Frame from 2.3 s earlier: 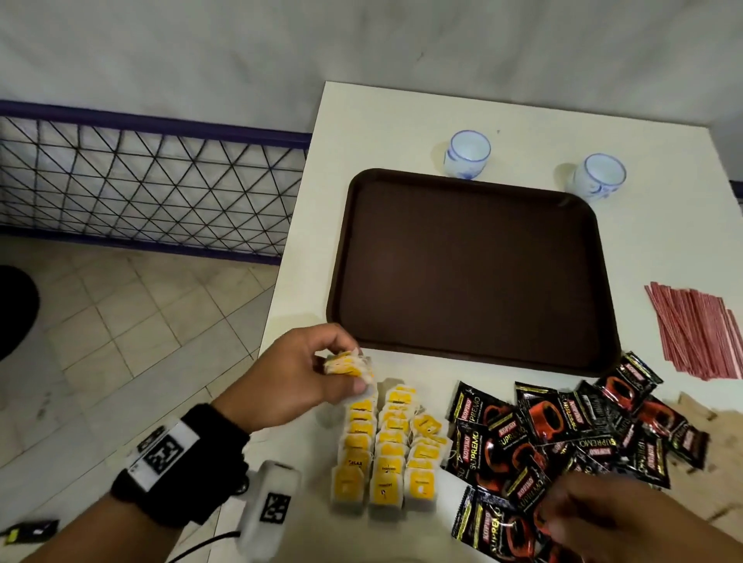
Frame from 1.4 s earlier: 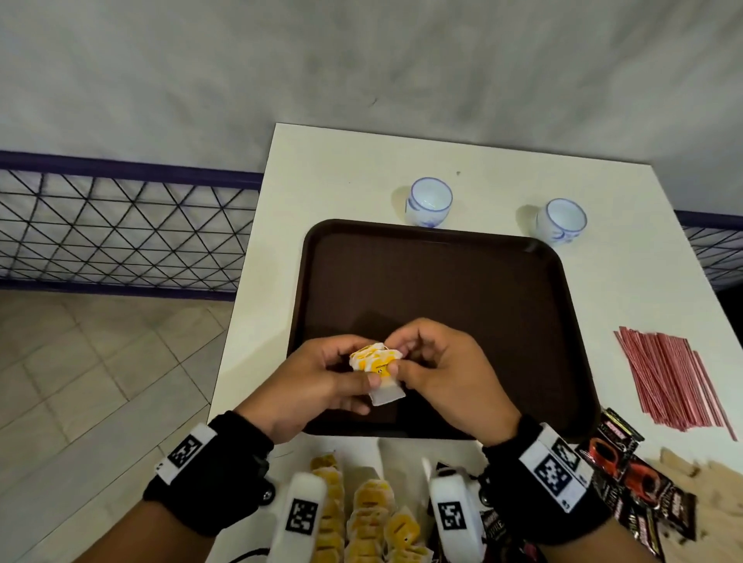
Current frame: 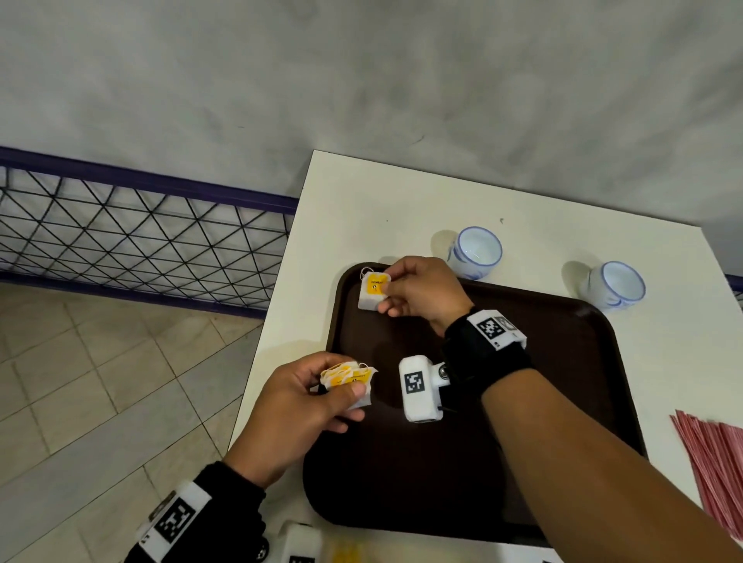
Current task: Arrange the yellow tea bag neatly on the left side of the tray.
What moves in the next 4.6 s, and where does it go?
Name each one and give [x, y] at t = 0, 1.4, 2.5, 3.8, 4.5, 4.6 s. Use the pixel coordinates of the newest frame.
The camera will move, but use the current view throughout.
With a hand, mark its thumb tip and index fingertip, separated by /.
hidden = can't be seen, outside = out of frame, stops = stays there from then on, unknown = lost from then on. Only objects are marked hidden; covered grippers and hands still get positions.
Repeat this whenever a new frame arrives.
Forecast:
yellow-tagged tea bag: [374, 290] [361, 262] stops
yellow-tagged tea bag: [358, 384] [359, 367] [363, 282] [357, 276] stops
yellow-tagged tea bag: hidden hidden [333, 356] [361, 354] [368, 302] [362, 299]
left hand: [360, 386]/[363, 369] [366, 370]/[361, 354] [339, 360]/[341, 352] [343, 332]/[357, 335] [329, 338]/[342, 339] [330, 339]/[341, 340]
right hand: [385, 291]/[384, 283] [374, 360]/[373, 353] [374, 278]/[378, 278] [366, 351]/[376, 343] [376, 299]/[382, 295] [370, 297]/[377, 292]

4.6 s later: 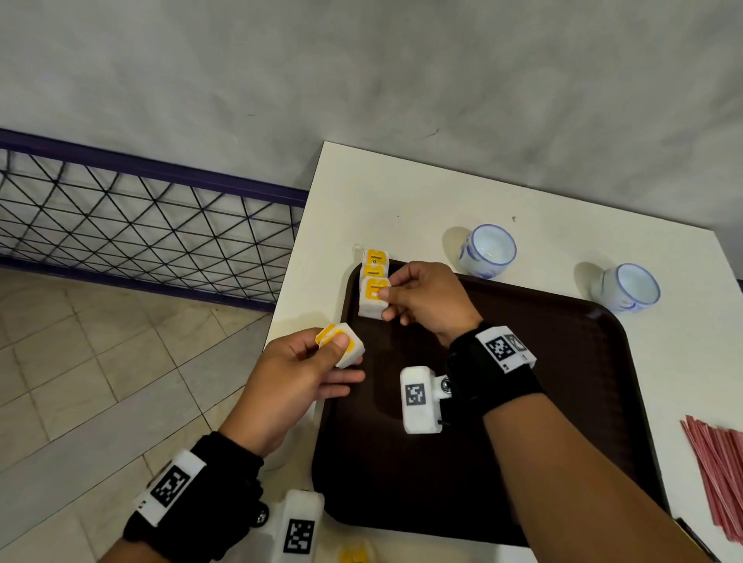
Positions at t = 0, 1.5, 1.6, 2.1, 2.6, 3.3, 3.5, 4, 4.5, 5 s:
yellow-tagged tea bag: [345, 346] [368, 341] [375, 344] [386, 318] [365, 301] stops
yellow-tagged tea bag: hidden hidden [357, 329] [350, 337] [352, 361] [358, 359] [365, 363] [364, 319] [364, 313] [364, 313]
left hand: [342, 336]/[352, 337] [356, 319]/[367, 327] [352, 319]/[361, 323] [338, 327]/[346, 330] [343, 348]/[352, 351] [351, 342]/[357, 350] [360, 346]/[366, 350] [311, 455]/[321, 450] [326, 556]/[334, 551] outside/[363, 530]
right hand: [381, 293]/[389, 289] [376, 350]/[377, 331] [381, 350]/[379, 333] [392, 314]/[395, 311] [370, 300]/[378, 297] [369, 345]/[370, 335] [370, 351]/[374, 349] [371, 319]/[377, 314] [402, 347]/[408, 349] outside

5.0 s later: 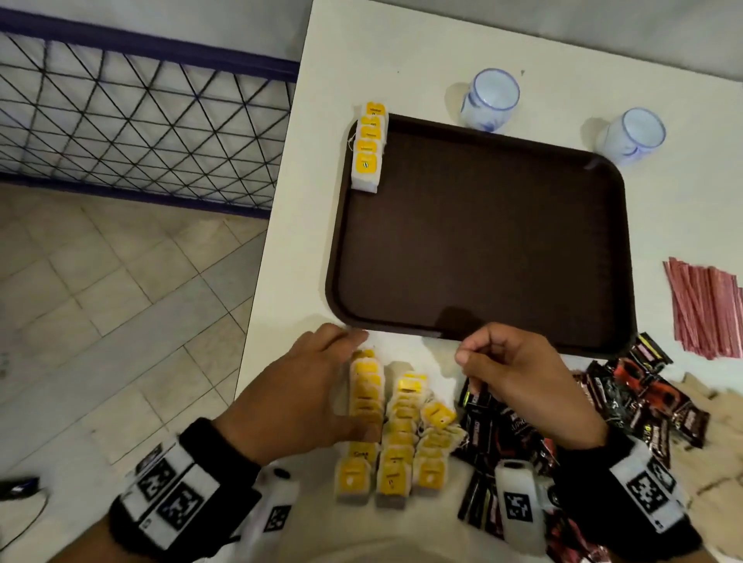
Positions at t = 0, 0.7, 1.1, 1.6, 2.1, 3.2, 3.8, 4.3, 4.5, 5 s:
yellow-tagged tea bag: hidden [383, 409] [398, 326] [407, 269] [413, 239] [358, 176] [353, 158] stops
yellow-tagged tea bag: hidden hidden hidden hidden [362, 258] [348, 263] [356, 237] [384, 213] [364, 204] [355, 189]
left hand: [380, 441]/[370, 331] [376, 386]/[378, 371] [390, 308]/[392, 291] [388, 281]/[397, 250] [356, 260]/[362, 230] [348, 266]/[355, 239] [351, 239]/[352, 217] [323, 231]/[328, 218] [326, 240]/[331, 228] [329, 242]/[332, 233]
right hand: [457, 356]/[461, 360] [446, 368]/[451, 370] [396, 334]/[401, 309] [399, 275]/[408, 258] [419, 249]/[421, 244] [370, 183]/[378, 176] [373, 236]/[384, 231] [390, 222]/[393, 215] [374, 211]/[376, 202] [366, 195]/[375, 187]

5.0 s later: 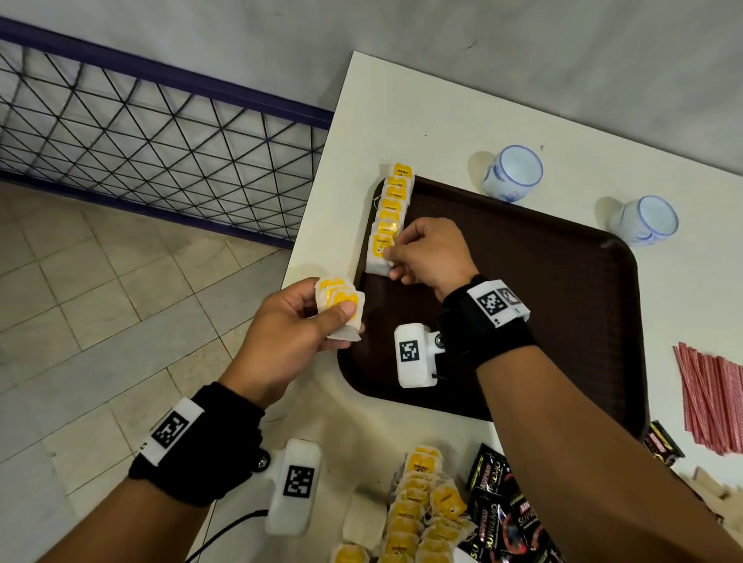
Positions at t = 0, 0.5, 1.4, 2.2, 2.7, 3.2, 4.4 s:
yellow-tagged tea bag: [345, 312] [365, 306] [379, 264] [381, 258] stops
yellow-tagged tea bag: hidden hidden [345, 314] [364, 303] [378, 311] [383, 286] [380, 269]
yellow-tagged tea bag: hidden hidden hidden hidden hidden [339, 303] [398, 309]
left hand: [349, 305]/[352, 294] [368, 291]/[371, 286] [346, 311]/[355, 302] [364, 299]/[368, 285] [368, 296]/[378, 289] [338, 292]/[350, 292] [344, 295]/[354, 291]
right hand: [386, 253]/[397, 247] [373, 306]/[377, 297] [384, 266]/[390, 259] [385, 290]/[387, 285] [386, 308]/[389, 303] [389, 288]/[393, 279] [404, 311]/[409, 306]

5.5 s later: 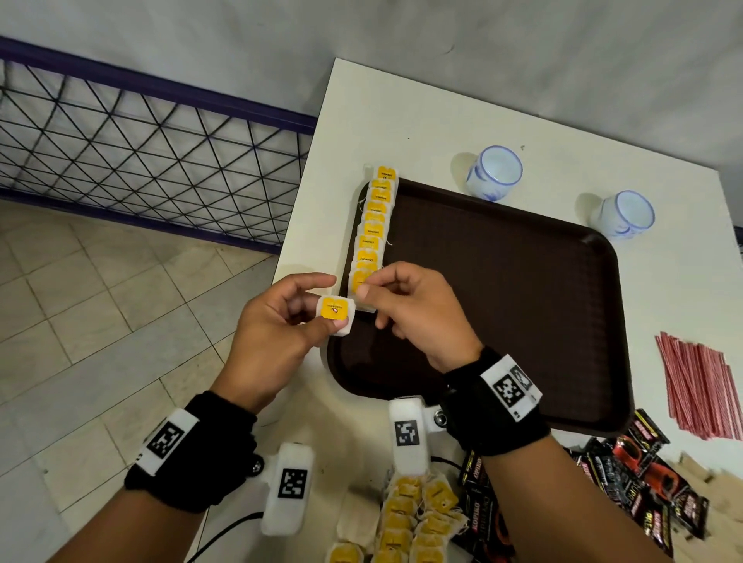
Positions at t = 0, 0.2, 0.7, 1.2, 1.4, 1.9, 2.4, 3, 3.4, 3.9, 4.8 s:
yellow-tagged tea bag: [336, 313] [349, 315] [370, 309] [362, 304] [362, 297] stops
yellow-tagged tea bag: [345, 555] [345, 555] [345, 555] [345, 555] [345, 555] [346, 543] [370, 428] [386, 369] [394, 346] [364, 334] [355, 319]
yellow-tagged tea bag: hidden hidden hidden hidden hidden hidden hidden hidden [365, 371] [339, 376] [339, 374]
yellow-tagged tea bag: hidden hidden hidden hidden hidden hidden [351, 425] [350, 357] [338, 353] [313, 362] [311, 360]
left hand: [342, 320]/[335, 281] [357, 327]/[353, 285] [329, 347]/[330, 324] outside/[356, 475] outside/[376, 481] [346, 553]/[361, 523] [380, 449]/[379, 436] [362, 358]/[377, 354] [366, 373]/[368, 354] [338, 377]/[341, 362] [336, 376]/[339, 360]
right hand: [360, 289]/[366, 288] [358, 309]/[361, 307] [378, 299]/[382, 300] [369, 297]/[385, 296] [401, 334]/[413, 334] [437, 382]/[445, 384] [365, 450]/[372, 425] [395, 366]/[399, 358] [404, 341]/[411, 339] [371, 325]/[375, 322] [359, 309]/[367, 307]

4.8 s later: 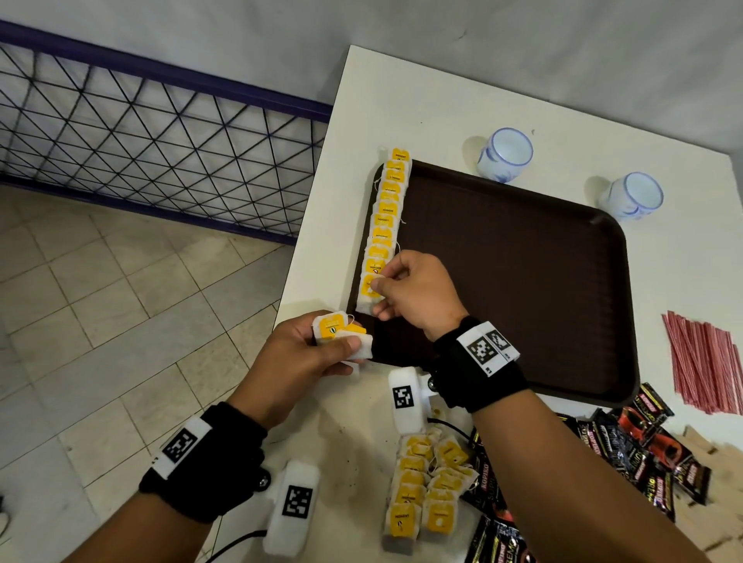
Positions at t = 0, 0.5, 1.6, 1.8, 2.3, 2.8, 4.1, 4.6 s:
yellow-tagged tea bag: [356, 340] [359, 333] [388, 299] [382, 307] [372, 299] hidden [375, 292] [375, 292]
yellow-tagged tea bag: [331, 326] [335, 316] [339, 306] [331, 313] [336, 319] [364, 332] [370, 316] [376, 322]
left hand: [354, 342]/[356, 327] [351, 337]/[359, 320] [354, 323]/[356, 305] [336, 311]/[347, 308] [339, 318]/[351, 326] [364, 316]/[378, 340] [364, 416]/[371, 417] outside/[427, 415]
right hand: [374, 283]/[382, 281] [380, 272]/[392, 272] [396, 293]/[398, 294] [388, 297]/[392, 297] [377, 290]/[383, 289] [377, 330]/[355, 304] [378, 313]/[387, 307] [469, 395]/[479, 395]

